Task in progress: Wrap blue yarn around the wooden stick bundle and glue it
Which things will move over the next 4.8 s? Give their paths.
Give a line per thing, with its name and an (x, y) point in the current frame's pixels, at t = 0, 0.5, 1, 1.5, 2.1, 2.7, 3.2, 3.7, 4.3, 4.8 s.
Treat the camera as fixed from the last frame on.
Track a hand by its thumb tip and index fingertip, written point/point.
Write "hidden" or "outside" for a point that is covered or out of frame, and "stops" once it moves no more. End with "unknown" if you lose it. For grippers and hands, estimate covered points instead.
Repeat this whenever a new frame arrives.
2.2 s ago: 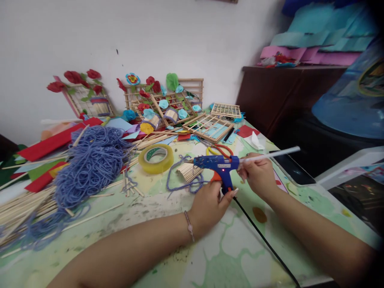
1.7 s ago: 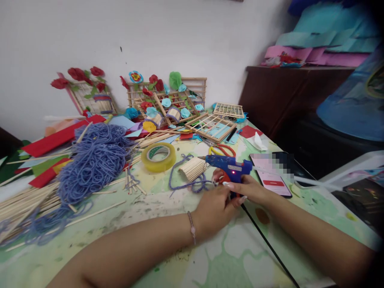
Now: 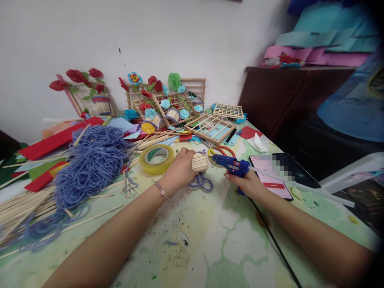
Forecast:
blue hot glue gun: (234, 166) (233, 167) (232, 168) (231, 167) (231, 168) (232, 169) (230, 169) (230, 169) (233, 168) (243, 164)
translucent glue stick: (291, 182) (288, 185) (289, 186) (287, 185) (288, 185) (288, 185) (287, 187) (286, 187) (292, 186) (308, 188)
left hand: (198, 169)/(197, 157) (198, 169)/(198, 157) (199, 169)/(197, 158) (199, 169)/(196, 158) (200, 170)/(196, 158) (200, 169)/(196, 158) (201, 168)/(196, 158) (201, 169)/(194, 158) (197, 167)/(192, 154) (204, 163)/(197, 150)
right hand: (226, 175)/(229, 177) (224, 174)/(230, 180) (225, 175)/(232, 180) (224, 175)/(226, 178) (225, 175)/(231, 180) (225, 177)/(233, 182) (226, 178)/(232, 182) (227, 179)/(232, 182) (226, 175)/(228, 177) (231, 170)/(235, 171)

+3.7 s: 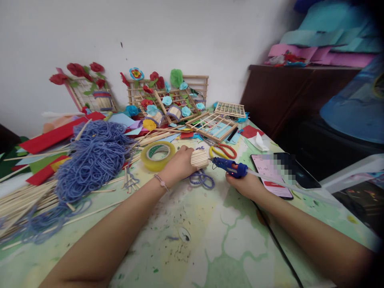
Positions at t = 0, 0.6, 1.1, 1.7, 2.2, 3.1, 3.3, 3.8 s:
blue hot glue gun: (232, 167) (235, 166) (245, 162) stops
translucent glue stick: (288, 186) (294, 185) (310, 187) (309, 193) (310, 194) (307, 193) (309, 195) (305, 192)
cylindrical wooden stick bundle: (199, 158) (198, 155) (204, 153) stops
left hand: (203, 166)/(196, 156) (199, 164)/(194, 151) (207, 161)/(199, 148) (208, 160)/(201, 148) (207, 160)/(201, 149) (206, 159)/(201, 150) (206, 159)/(201, 149) (208, 158)/(200, 146)
right hand: (228, 177)/(233, 180) (227, 173)/(229, 175) (233, 168)/(236, 169) (231, 169)/(237, 171) (234, 170)/(241, 172) (233, 168)/(237, 170) stops

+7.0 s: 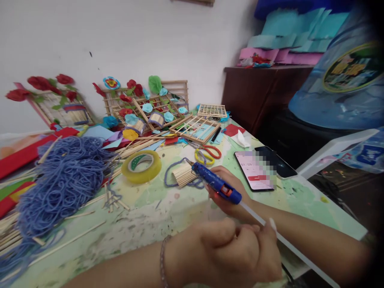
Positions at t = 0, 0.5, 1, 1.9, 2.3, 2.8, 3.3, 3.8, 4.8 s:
blue hot glue gun: (218, 184) (214, 190) (226, 165) (215, 172) (215, 171) (211, 168) (219, 163) (228, 153) (236, 150)
translucent glue stick: (285, 242) (280, 244) (297, 200) (292, 208) (291, 206) (282, 195) (284, 176) (289, 172) (297, 165)
cylindrical wooden stick bundle: (184, 174) (184, 174) (184, 174) (184, 174) (184, 174) (184, 174) (184, 174) (187, 173) (192, 164)
short blue yarn strand: (195, 183) (195, 183) (195, 183) (195, 183) (195, 183) (195, 183) (195, 183) (198, 181) (202, 176)
left hand: (252, 240)/(271, 235) (244, 235)/(248, 222) (225, 193)/(207, 175) (212, 180)/(214, 186) (211, 179)/(215, 184) (208, 176)/(211, 181) (210, 174)/(213, 176) (190, 182)/(178, 173) (195, 173)/(183, 159)
right hand: (210, 189)/(208, 185) (207, 197)/(204, 193) (217, 173)/(211, 171) unknown

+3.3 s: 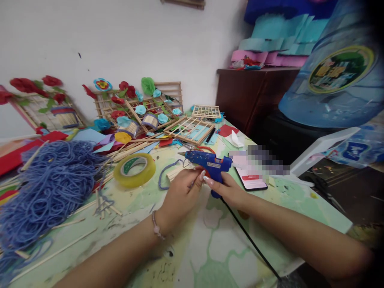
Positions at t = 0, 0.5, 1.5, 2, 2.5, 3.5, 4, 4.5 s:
blue hot glue gun: (212, 164) (221, 153) (229, 151) (219, 163) (219, 163) (218, 164) stops
translucent glue stick: (273, 174) (278, 170) (286, 163) (272, 180) (272, 179) (272, 182) (272, 183) (269, 185)
cylindrical wooden stick bundle: (176, 173) (181, 175) (185, 165) (182, 162) (182, 162) (180, 162) stops
short blue yarn strand: (162, 178) (192, 182) (195, 178) (191, 174) stops
left hand: (203, 175)/(206, 177) (185, 184)/(173, 175) (189, 174)/(177, 161) (184, 172)/(176, 156) stops
right hand: (205, 179)/(204, 183) (212, 166)/(211, 162) (219, 157)/(221, 158) (210, 170)/(214, 169) (212, 171)/(216, 172) (213, 173)/(217, 171) (214, 175)/(218, 173) (212, 176)/(215, 173)

